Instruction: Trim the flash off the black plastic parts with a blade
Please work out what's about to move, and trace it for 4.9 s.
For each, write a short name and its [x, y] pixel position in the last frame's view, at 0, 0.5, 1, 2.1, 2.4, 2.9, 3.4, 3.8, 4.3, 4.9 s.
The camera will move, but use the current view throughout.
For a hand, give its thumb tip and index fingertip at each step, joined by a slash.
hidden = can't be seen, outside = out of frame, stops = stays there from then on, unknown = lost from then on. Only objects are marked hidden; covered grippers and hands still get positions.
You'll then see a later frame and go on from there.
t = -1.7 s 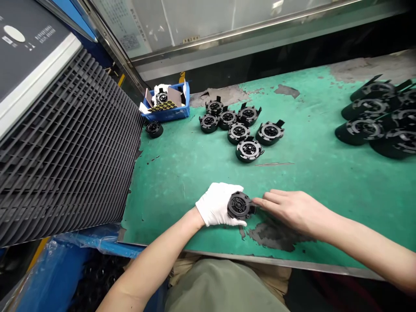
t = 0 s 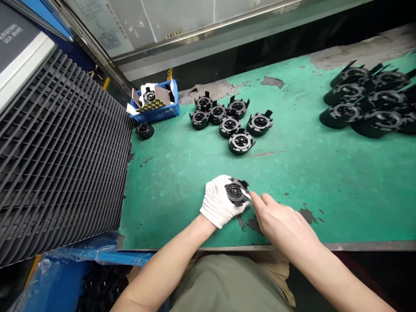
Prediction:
metal trimming blade: [254, 201] [269, 196] [264, 196] [264, 194] [267, 192] [260, 202] [259, 200] [265, 205] [263, 209] [265, 204]
left hand: [247, 202]/[233, 183] [242, 215]/[238, 174] [246, 211]/[243, 171] [245, 211]/[244, 174] [252, 213]/[235, 176] [255, 217]/[238, 177] [254, 216]/[237, 177] [254, 217]/[236, 177] [256, 215]/[237, 183] [256, 215]/[237, 184]
right hand: [262, 208]/[251, 201] [272, 200]/[260, 186] [264, 195]/[254, 190] [271, 189]/[251, 188] [281, 199]/[258, 181] [282, 211]/[256, 194] [283, 213]/[255, 192] [273, 214]/[259, 193] [268, 217]/[257, 193] [282, 215]/[260, 198]

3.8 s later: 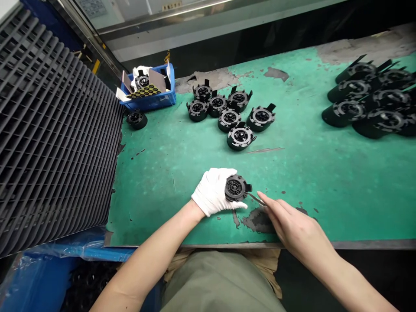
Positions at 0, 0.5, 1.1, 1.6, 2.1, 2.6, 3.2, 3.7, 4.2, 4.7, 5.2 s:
round black plastic part: [236, 187] [237, 190] [238, 190] [238, 190] [239, 190] [239, 189] [238, 189] [239, 187] [233, 179] [236, 184] [239, 183]
metal trimming blade: [262, 203] [260, 206] [262, 201] [261, 202] [263, 199] [272, 197] [262, 180] [261, 165] [262, 189] [260, 195] [265, 193]
left hand: [250, 214]/[234, 173] [252, 212]/[235, 179] [252, 212]/[234, 180] [251, 209]/[235, 179] [251, 209]/[235, 178] [248, 209]/[238, 173] [243, 207]/[240, 174] [248, 205]/[239, 175] [244, 206]/[229, 167] [244, 204]/[240, 168] [246, 205]/[246, 168]
right hand: [270, 212]/[257, 190] [264, 215]/[255, 191] [278, 213]/[257, 195] [272, 211]/[256, 193] [269, 202]/[256, 196] [275, 204]/[261, 184] [271, 176]/[248, 180] [268, 159]/[252, 164] [263, 194]/[255, 183] [262, 199]/[254, 187] [277, 199]/[256, 188]

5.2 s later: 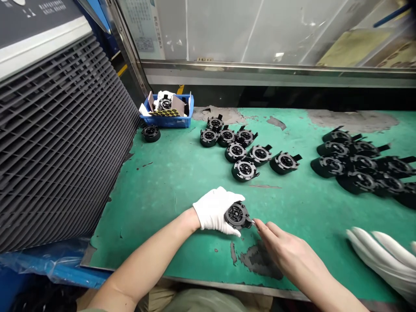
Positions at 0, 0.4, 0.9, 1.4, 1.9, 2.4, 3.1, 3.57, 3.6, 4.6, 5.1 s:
round black plastic part: [237, 214] [237, 215] [239, 215] [242, 212] [243, 216] [243, 217] [243, 219] [244, 219] [244, 219] [242, 223] [243, 224]
metal trimming blade: [261, 229] [263, 227] [264, 227] [273, 230] [261, 231] [262, 230] [259, 227] [260, 227] [260, 227] [264, 231] [264, 233]
left hand: [242, 239]/[245, 199] [241, 238]/[246, 200] [240, 237]/[245, 200] [246, 235]/[243, 197] [248, 239]/[243, 207] [249, 239]/[242, 209] [247, 236]/[242, 211] [247, 237]/[241, 206] [247, 237]/[241, 206] [249, 243]/[242, 214] [253, 248]/[240, 216]
right hand: [272, 237]/[253, 222] [269, 234]/[255, 221] [281, 235]/[255, 221] [270, 235]/[259, 220] [265, 237]/[256, 221] [265, 237]/[257, 223] [263, 235]/[256, 220] [263, 233]/[256, 220] [263, 234]/[256, 220] [267, 237]/[258, 223] [261, 236]/[252, 223]

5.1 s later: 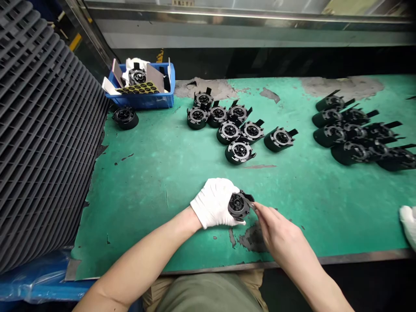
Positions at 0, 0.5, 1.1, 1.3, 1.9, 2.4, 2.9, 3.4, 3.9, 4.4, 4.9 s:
metal trimming blade: [259, 211] [256, 209] [268, 206] [268, 208] [269, 203] [268, 206] [273, 210] [263, 212] [262, 208] [276, 216] [263, 212]
left hand: [250, 227]/[236, 198] [244, 220]/[239, 194] [247, 230]/[253, 192] [246, 229]/[253, 193] [247, 231]/[253, 194] [247, 231]/[253, 194] [249, 232]/[234, 194] [244, 226]/[235, 197] [243, 224]/[236, 198] [247, 227]/[229, 195] [248, 235]/[238, 196]
right hand: [257, 214]/[247, 203] [261, 218]/[250, 204] [272, 207]/[259, 204] [272, 206]/[259, 205] [271, 201]/[253, 204] [270, 204]/[256, 206] [278, 216]/[266, 204] [264, 216]/[258, 201] [280, 218]/[257, 202] [276, 220]/[263, 210] [263, 217]/[254, 204]

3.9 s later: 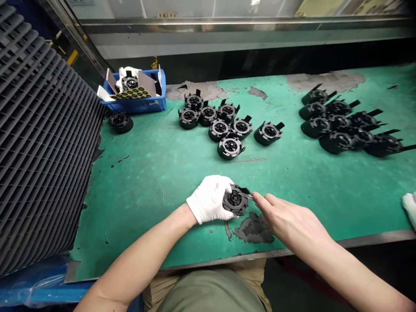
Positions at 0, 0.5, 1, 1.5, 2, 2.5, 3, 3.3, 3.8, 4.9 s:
metal trimming blade: [257, 201] [270, 207] [257, 204] [256, 207] [255, 204] [254, 201] [264, 200] [258, 202] [254, 205] [255, 204]
left hand: [239, 218]/[231, 192] [243, 220]/[224, 190] [244, 228]/[233, 191] [246, 227]/[232, 194] [246, 227]/[232, 194] [245, 227]/[233, 195] [229, 213]/[240, 183] [238, 226]/[239, 188] [240, 226]/[240, 192] [241, 225]/[241, 193]
right hand: [275, 210]/[252, 195] [270, 211]/[258, 203] [258, 209]/[249, 197] [264, 214]/[248, 196] [269, 205]/[248, 199] [271, 206]/[248, 195] [270, 206]/[255, 193] [258, 205]/[249, 196] [269, 207]/[246, 200] [275, 209]/[249, 200]

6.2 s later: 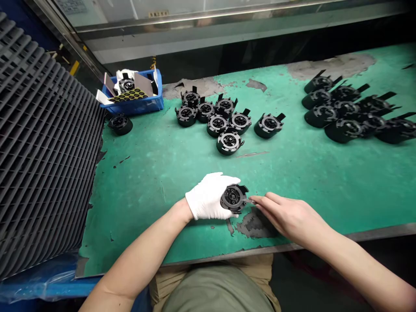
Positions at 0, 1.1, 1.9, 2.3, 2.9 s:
round black plastic part: [233, 198] [229, 191] [178, 167] [185, 175] [201, 183]
metal trimming blade: [259, 204] [274, 200] [267, 193] [263, 189] [256, 191]
left hand: [237, 219]/[240, 183] [231, 208]/[228, 175] [179, 185]/[181, 157] [194, 195]/[180, 164] [203, 196]/[187, 167]
right hand: [260, 206]/[250, 199] [270, 203]/[267, 193] unknown

